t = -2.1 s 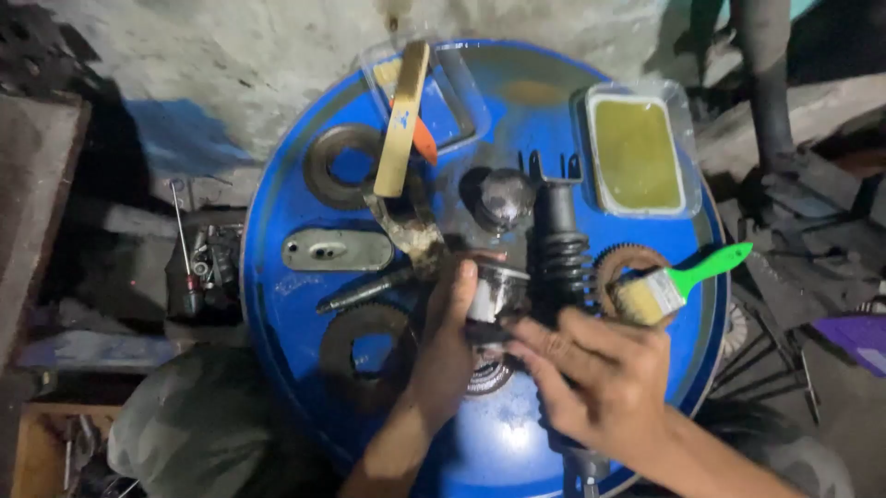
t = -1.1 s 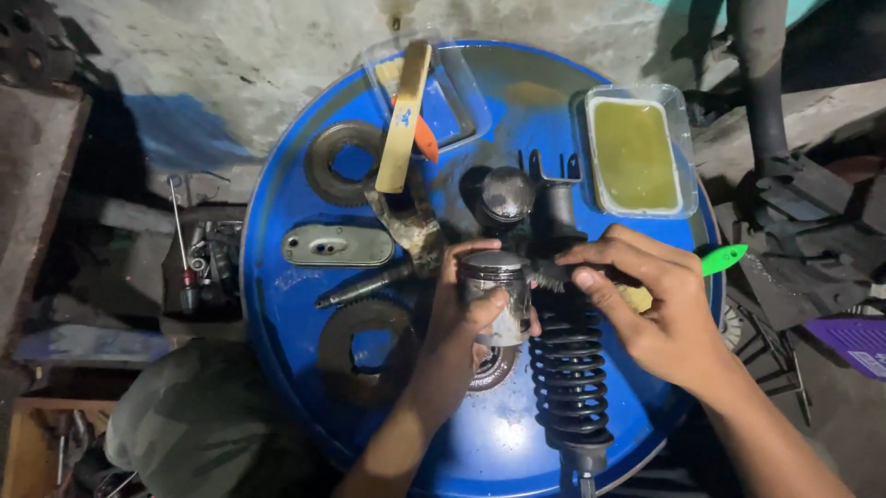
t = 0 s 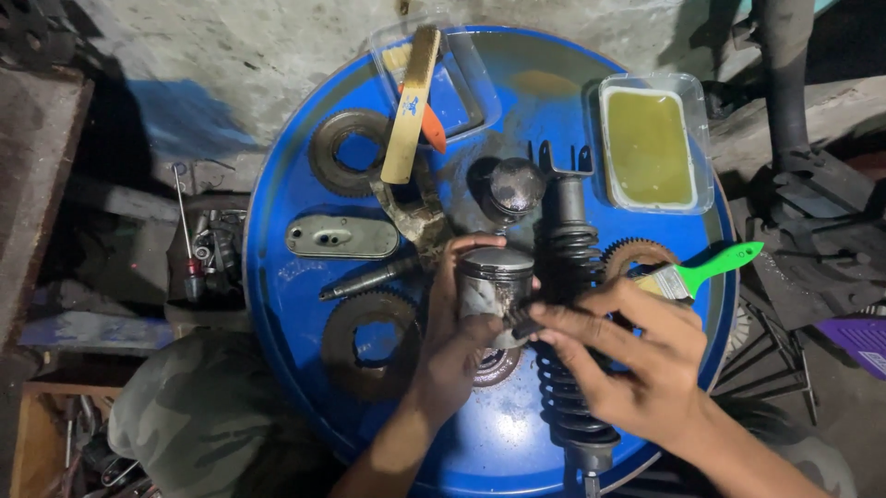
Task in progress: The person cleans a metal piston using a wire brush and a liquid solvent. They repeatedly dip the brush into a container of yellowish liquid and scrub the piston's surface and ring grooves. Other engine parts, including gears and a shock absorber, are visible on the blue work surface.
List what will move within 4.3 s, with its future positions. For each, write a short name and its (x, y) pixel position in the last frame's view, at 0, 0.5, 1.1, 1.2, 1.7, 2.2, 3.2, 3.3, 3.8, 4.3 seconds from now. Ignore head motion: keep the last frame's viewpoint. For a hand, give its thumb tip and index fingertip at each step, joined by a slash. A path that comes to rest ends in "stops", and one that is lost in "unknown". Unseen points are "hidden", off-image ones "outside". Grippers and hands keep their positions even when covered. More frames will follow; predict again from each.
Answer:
metal piston: (496, 293) (500, 299) (499, 305) (498, 306) (503, 319) (501, 307) (504, 309) (504, 310) (504, 296) (507, 303)
small black wire brush: (556, 313) (560, 329) (561, 334) (561, 337) (565, 335) (568, 331) (566, 318) (566, 313) (564, 329) (559, 325)
left hand: (498, 322)/(499, 246) (530, 370)/(502, 255) (523, 361)/(496, 273) (521, 359)/(493, 272) (525, 359)/(504, 282) (535, 355)/(503, 262) (538, 339)/(509, 265) (536, 329)/(506, 266) (521, 338)/(507, 262) (532, 342)/(514, 265)
right hand: (544, 332)/(539, 309) (557, 340)/(550, 334) (556, 341)/(541, 343) (553, 342)/(540, 341) (553, 348)/(547, 342) (546, 358)/(553, 333) (540, 337)/(544, 321) (544, 333)/(549, 315) (535, 342)/(544, 321) (532, 343)/(535, 327)

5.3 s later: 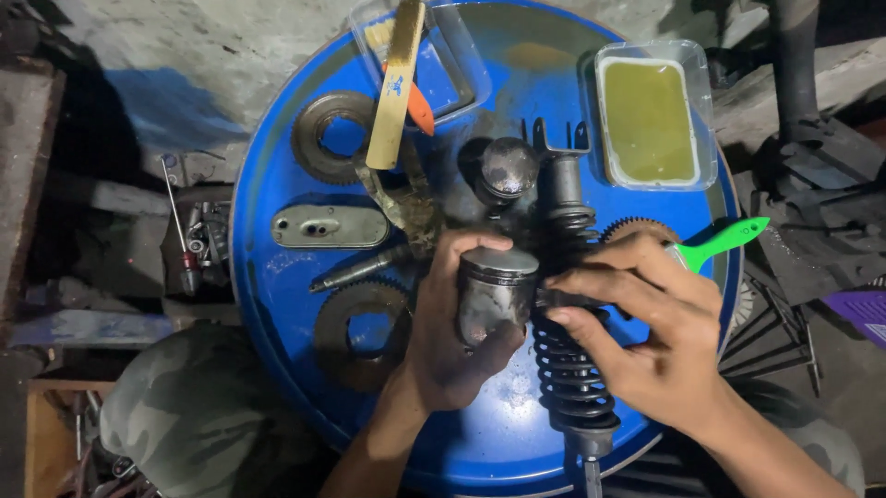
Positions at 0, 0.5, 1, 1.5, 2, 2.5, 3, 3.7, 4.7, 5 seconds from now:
metal piston: (496, 293) (503, 290) (516, 286) (497, 280) (480, 287) (511, 306) (507, 277) (504, 289) (484, 285) (485, 288)
small black wire brush: (579, 297) (566, 284) (571, 278) (566, 278) (569, 297) (590, 291) (573, 281) (559, 288) (554, 280) (540, 299)
left hand: (518, 331)/(502, 250) (530, 328)/(507, 248) (539, 327)/(506, 260) (497, 299)/(490, 238) (533, 309)/(489, 256) (492, 270)/(535, 264) (501, 222)/(523, 231) (492, 238)/(520, 242) (455, 250)/(498, 254) (463, 248)/(497, 253)
right hand: (548, 308)/(554, 288) (556, 292)/(551, 271) (565, 282)/(567, 258) (566, 284)/(556, 265) (541, 318)/(558, 278) (621, 219)/(655, 269) (594, 218)/(606, 258) (593, 226)/(597, 260) (590, 224)/(603, 271) (583, 233)/(573, 262)

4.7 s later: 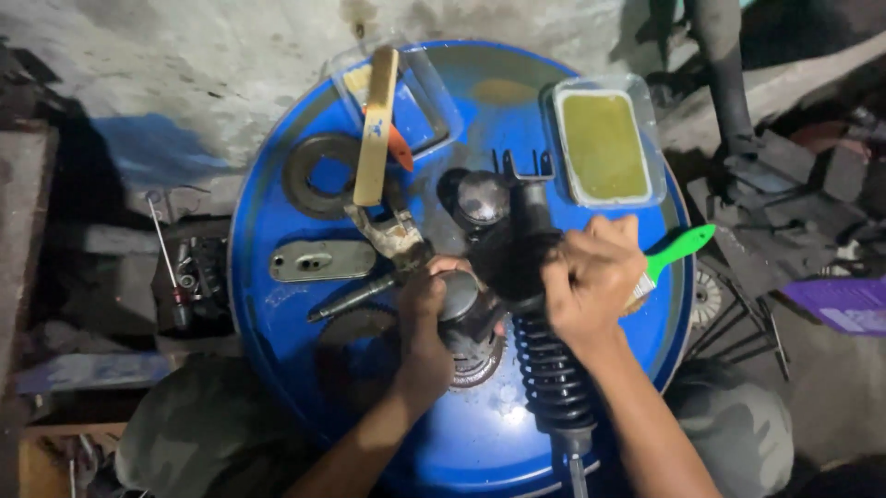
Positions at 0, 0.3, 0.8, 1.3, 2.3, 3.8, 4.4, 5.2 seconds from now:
metal piston: (465, 308) (467, 311) (460, 310) (459, 311) (458, 314) (468, 329) stops
small black wire brush: (526, 299) (515, 316) (519, 309) (521, 308) (519, 319) (521, 342) (533, 299) (533, 305)
left hand: (437, 281)/(476, 280) (444, 277)/(475, 278) (431, 280)/(467, 277) (433, 284)/(472, 282) (434, 285)/(470, 282) (451, 284)/(485, 288) (441, 288)/(475, 291) (445, 297)/(480, 300)
right hand: (553, 249)/(568, 288) (548, 257)/(542, 282) (554, 251)/(558, 291) (561, 258)/(563, 289) (561, 268)/(561, 297) (541, 284)/(558, 318) (574, 251)/(585, 286) (576, 256)/(572, 286)

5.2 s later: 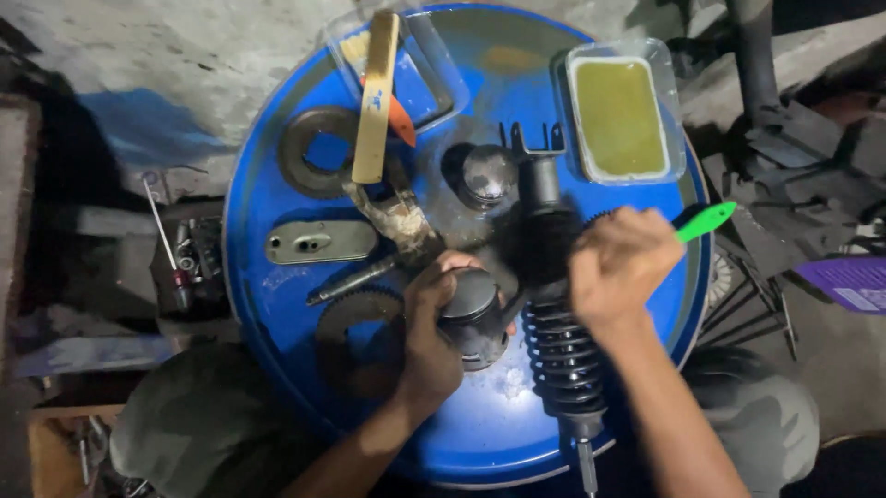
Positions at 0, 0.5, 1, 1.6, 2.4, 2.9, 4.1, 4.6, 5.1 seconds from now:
small black wire brush: (543, 288) (546, 283) (545, 289) (528, 326) (534, 320) (531, 319) (531, 320) stops
right hand: (589, 236)/(584, 267) (597, 241)/(594, 255) (599, 241)/(594, 265) (557, 272)/(564, 289) (571, 269)/(579, 289) (563, 277)/(556, 288) (565, 266)/(575, 291) stops

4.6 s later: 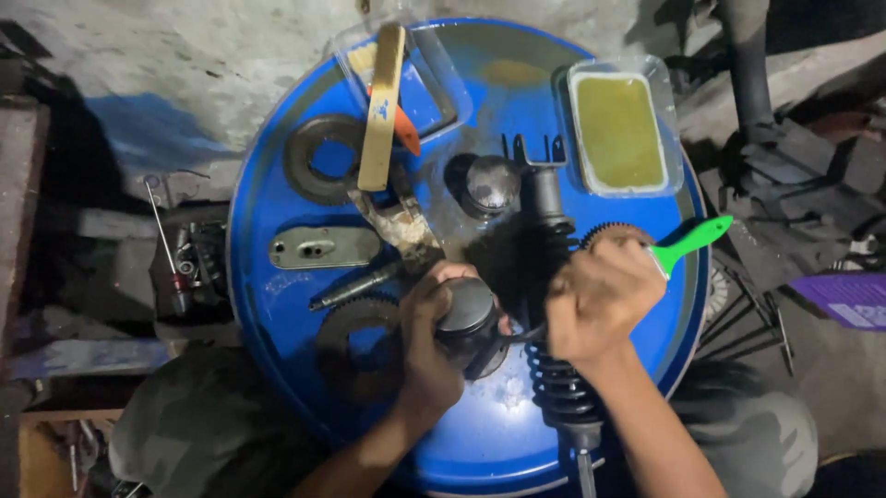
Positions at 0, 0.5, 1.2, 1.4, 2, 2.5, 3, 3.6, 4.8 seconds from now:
metal piston: (468, 321) (469, 324) (482, 334) (482, 324) (465, 315) (451, 305) (454, 305) (466, 306) (467, 316)
small black wire brush: (532, 335) (530, 335) (679, 174) (668, 181) (672, 168) (543, 290) (516, 314) (542, 289) (539, 292)
left hand: (446, 289)/(485, 292) (447, 290)/(484, 295) (481, 314)/(507, 295) (478, 323)/(511, 286) (446, 285)/(484, 284) (425, 264)/(462, 274) (435, 270)/(474, 279) (441, 261)/(475, 270) (453, 280)/(463, 294)
right hand: (563, 281)/(568, 305) (562, 277)/(572, 302) (697, 176)/(711, 187) (683, 181)/(703, 187) (693, 172)/(707, 176) (519, 293)/(580, 307) (483, 332)/(540, 329) (512, 293)/(566, 302) (501, 292)/(571, 299)

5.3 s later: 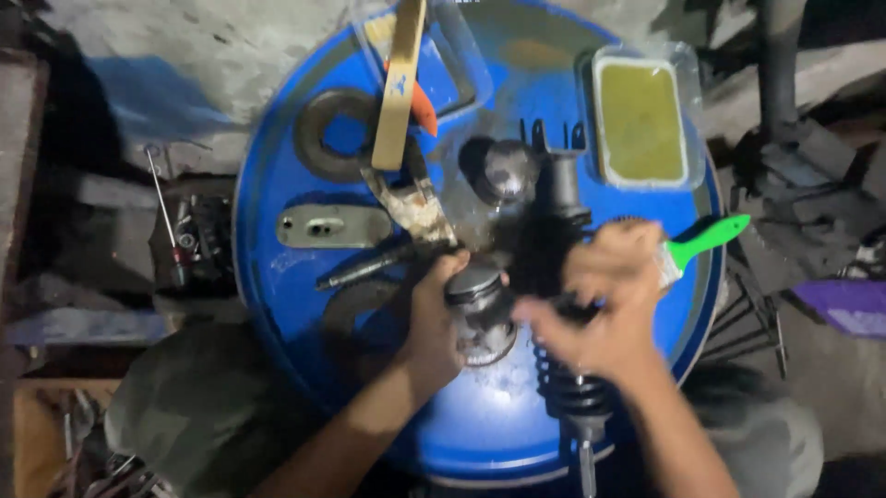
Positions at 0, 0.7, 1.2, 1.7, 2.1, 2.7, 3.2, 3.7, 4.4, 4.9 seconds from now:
metal piston: (480, 311) (493, 298) (487, 301) (496, 310) (494, 316) (501, 319) (494, 315) (493, 315) (487, 313) (493, 297)
small black wire brush: (554, 302) (564, 304) (553, 323) (548, 340) (559, 315) (544, 340) (559, 334) (558, 334) (545, 338) (573, 299)
left hand: (455, 258)/(483, 276) (469, 241)/(504, 256) (467, 241)/(498, 257) (482, 258)/(508, 269) (479, 262)/(515, 274) (495, 276)/(520, 280) (482, 264)/(509, 277) (478, 262)/(504, 274) (476, 267)/(502, 273) (452, 263)/(490, 258)
right hand: (509, 313)/(582, 311) (534, 306)/(598, 316) (521, 320)/(591, 328) (507, 338)/(591, 344) (542, 311)/(608, 321) (507, 345)/(584, 351) (530, 337)/(594, 345) (528, 333)/(584, 334) (515, 338)/(592, 351) (540, 296)/(613, 317)

